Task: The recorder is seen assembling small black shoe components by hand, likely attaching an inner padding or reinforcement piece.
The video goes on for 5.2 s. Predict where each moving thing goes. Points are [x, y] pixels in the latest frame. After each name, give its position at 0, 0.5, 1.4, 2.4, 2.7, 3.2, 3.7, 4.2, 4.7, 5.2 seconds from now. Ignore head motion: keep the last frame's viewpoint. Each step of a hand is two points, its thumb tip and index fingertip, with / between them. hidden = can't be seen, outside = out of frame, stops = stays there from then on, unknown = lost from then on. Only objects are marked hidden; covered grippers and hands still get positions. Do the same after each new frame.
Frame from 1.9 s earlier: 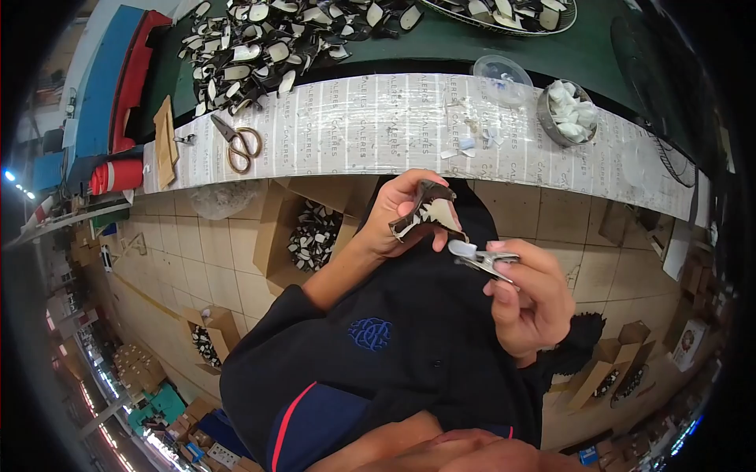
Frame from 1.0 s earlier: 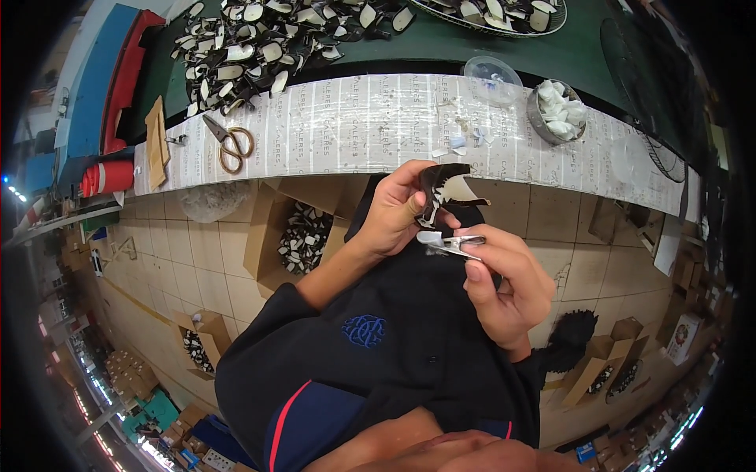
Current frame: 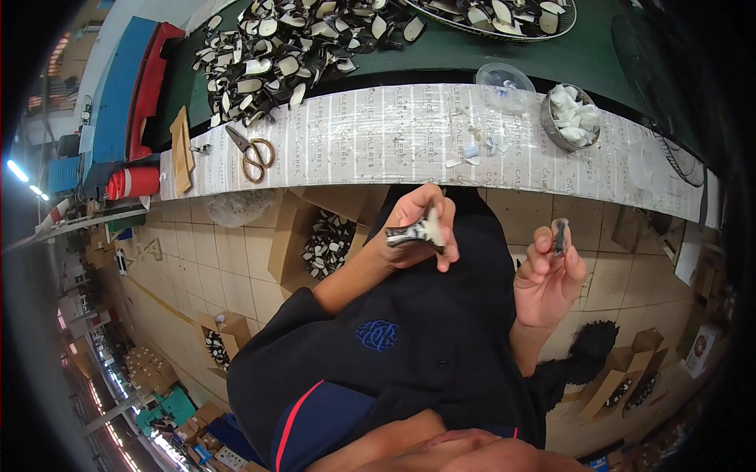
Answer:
black leather-wrapped shoe heel: [422, 231] [479, 206] [481, 203] [488, 270] [489, 288] [484, 302] [461, 304] [458, 308] [455, 311] [459, 297]
metal spring clip with padded tips: [560, 237] [518, 219] [522, 196] [598, 237] [599, 264] [594, 286] [588, 280] [568, 319] [562, 335] [562, 307]
left hand: [394, 216]/[434, 211] [463, 212]/[469, 198] [463, 210]/[469, 196] [448, 257]/[484, 243] [450, 285]/[493, 263] [448, 302]/[493, 274] [425, 286]/[483, 286] [425, 297]/[483, 290] [425, 294]/[483, 295] [429, 274]/[486, 287]
right hand: [577, 252]/[561, 246] [523, 241]/[534, 234] [521, 221]/[531, 215] [602, 271]/[595, 252] [600, 296]/[594, 267] [596, 306]/[586, 280] [576, 302]/[576, 263] [548, 314]/[562, 290] [539, 326]/[558, 306] [548, 305]/[556, 288]

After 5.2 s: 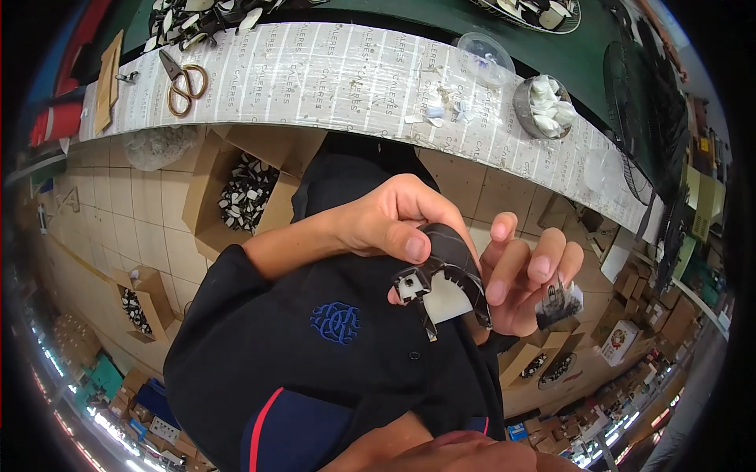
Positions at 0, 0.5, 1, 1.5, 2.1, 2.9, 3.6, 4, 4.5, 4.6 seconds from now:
black leather-wrapped shoe heel: [445, 281] [448, 280] [455, 288] [457, 285] [481, 248] [475, 215] [472, 219] stops
metal spring clip with padded tips: [558, 302] [593, 185] [601, 195] [593, 191] [592, 185] [512, 236] [512, 243] [529, 244] [489, 247] [490, 247]
left hand: [422, 254]/[467, 268] [433, 247]/[463, 267] [439, 266]/[465, 268] [448, 264]/[472, 271] [461, 241]/[486, 235] [453, 222]/[470, 199] [451, 226]/[464, 204] [436, 211]/[450, 208] [448, 227]/[454, 217] [449, 225]/[452, 214]
right hand: [544, 298]/[552, 281] [581, 205]/[587, 192] [592, 205]/[596, 189] [585, 200]/[589, 187] [591, 204]/[590, 195] [505, 258]/[519, 254] [512, 267]/[526, 260] [526, 273]/[539, 263] [491, 270]/[508, 264] [490, 271]/[507, 265]

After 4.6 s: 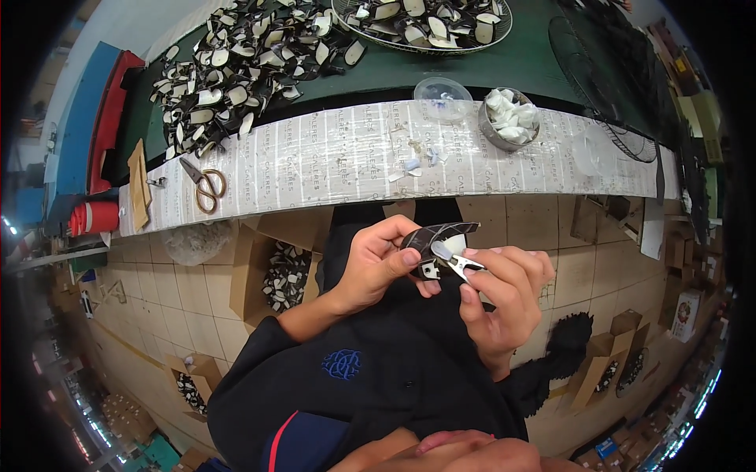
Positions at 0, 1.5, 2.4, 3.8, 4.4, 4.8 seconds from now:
black leather-wrapped shoe heel: [438, 244] [451, 194] [441, 178] [436, 179] [438, 182] [449, 215]
metal spring clip with padded tips: [456, 260] [499, 222] [474, 201] [481, 196] [513, 181] [536, 193]
left hand: [412, 251]/[426, 244] [430, 200]/[430, 208] [420, 179]/[426, 191] [407, 170]/[422, 188] [407, 173]/[421, 189] [420, 216]/[425, 215]
right hand: [465, 281]/[476, 271] [500, 247]/[514, 237] [480, 220]/[492, 208] [487, 214]/[499, 204] [518, 204]/[529, 196] [547, 213]/[551, 205]

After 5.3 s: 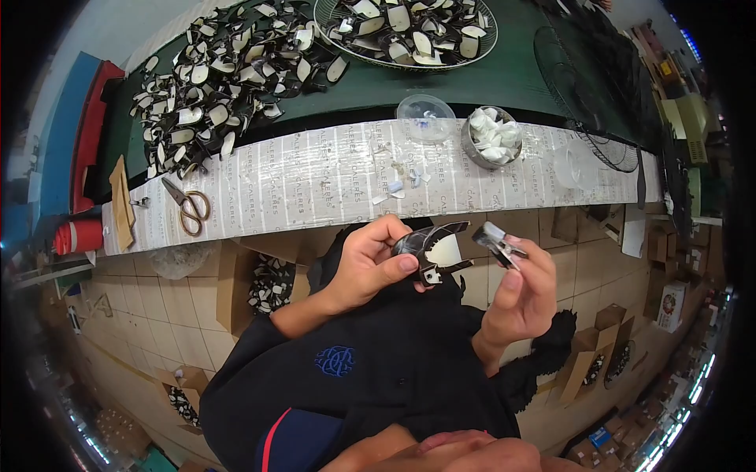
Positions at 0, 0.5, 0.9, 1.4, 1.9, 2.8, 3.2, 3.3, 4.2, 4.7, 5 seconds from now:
black leather-wrapped shoe heel: [433, 250] [433, 243] [424, 179] hidden hidden hidden hidden hidden hidden hidden hidden
metal spring clip with padded tips: [499, 244] [486, 242] [508, 224] [517, 222] [488, 203] [453, 213] [451, 224] [463, 226] [432, 193] [429, 194] [431, 200]
black leather-wrapped shoe heel: hidden hidden hidden hidden [260, 54] [310, 162] [306, 155] [326, 146] [406, 175] [415, 186] [415, 184]
left hand: [409, 260]/[409, 251] [414, 251]/[409, 246] [423, 179]/[415, 182] [291, 63]/[268, 49] [275, 71]/[265, 61] [303, 147]/[305, 147] [293, 151]/[297, 145] [305, 150]/[314, 144] [391, 182]/[407, 164] [399, 190]/[411, 167] [400, 189]/[409, 168]
right hand: [510, 264]/[519, 253] [491, 260]/[502, 252] [525, 237]/[522, 231] [531, 232]/[526, 227] [502, 214]/[498, 209] [467, 222]/[459, 219] [467, 235]/[459, 231] [481, 240]/[474, 234] [446, 213]/[455, 198] [438, 215]/[447, 202] [445, 220]/[452, 207]

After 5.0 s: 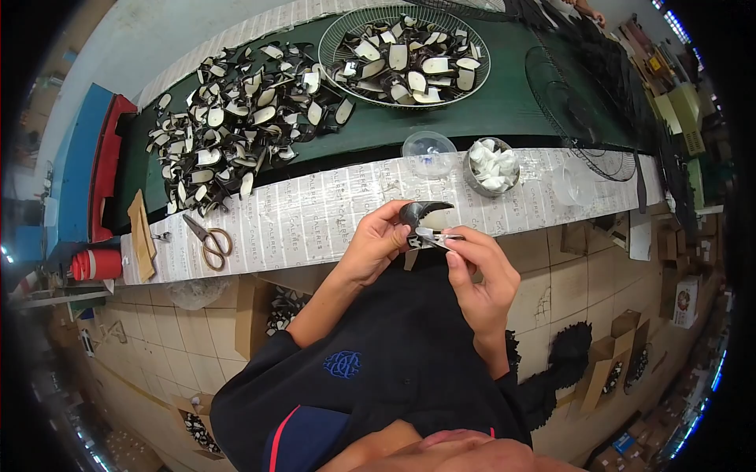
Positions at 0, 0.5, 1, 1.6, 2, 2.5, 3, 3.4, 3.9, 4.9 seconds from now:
metal spring clip with padded tips: [436, 237] [519, 248] [464, 268] [421, 252] [418, 254] [482, 252] [454, 281] [409, 296] [397, 273] [446, 287]
black leather-wrapped shoe heel: [423, 221] [400, 242] [400, 243] [416, 237] [418, 235] [405, 244] [369, 251] [380, 248] [395, 246] [370, 248]
left hand: [409, 227]/[417, 206] [396, 242]/[411, 224] [388, 246]/[404, 228] [401, 243]/[416, 222] [407, 248]/[417, 222] [399, 245]/[409, 226] [361, 242]/[376, 231] [371, 250]/[380, 229] [376, 253]/[396, 227] [368, 259]/[377, 230]
right hand: [450, 253]/[455, 242] [542, 255]/[526, 246] [486, 279]/[483, 266] [429, 272]/[435, 258] [427, 274]/[432, 259] [494, 270]/[498, 255] [465, 306]/[473, 286] [415, 311]/[423, 297] [403, 292]/[408, 278] [458, 314]/[465, 291]

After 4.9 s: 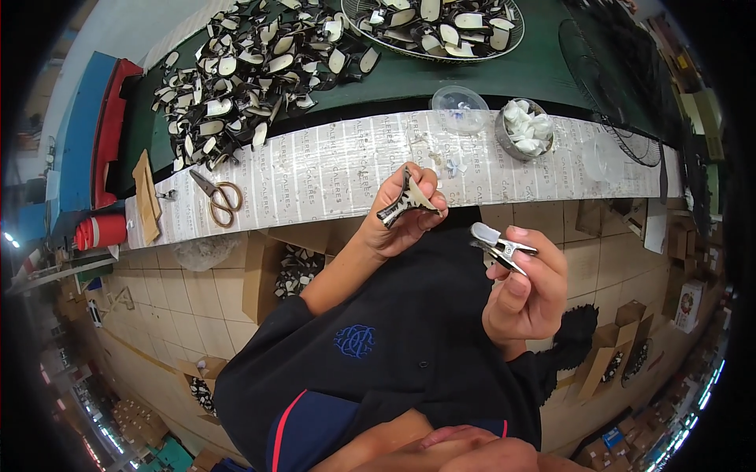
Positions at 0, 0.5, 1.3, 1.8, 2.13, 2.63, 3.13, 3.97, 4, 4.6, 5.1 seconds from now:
metal spring clip with padded tips: [501, 248] [459, 227] [465, 216] [563, 197] [517, 189] [532, 185] [504, 205] [515, 188] [516, 188] [532, 186] [521, 187]
black leather-wrapped shoe heel: [408, 199] [456, 204] [456, 193] [440, 200] [409, 206] [464, 189] [469, 194] stops
left hand: [405, 211]/[416, 180] [443, 213]/[451, 193] [448, 205]/[454, 177] [428, 199]/[448, 180] [406, 202]/[421, 187] [447, 199]/[455, 181] [456, 203]/[457, 186] stops
right hand: [514, 280]/[521, 254] [461, 252]/[474, 237] [472, 237]/[485, 222] [586, 212]/[576, 198] [535, 192]/[526, 189] [534, 203]/[526, 188] [507, 225]/[516, 213] [516, 212]/[524, 202] unknown

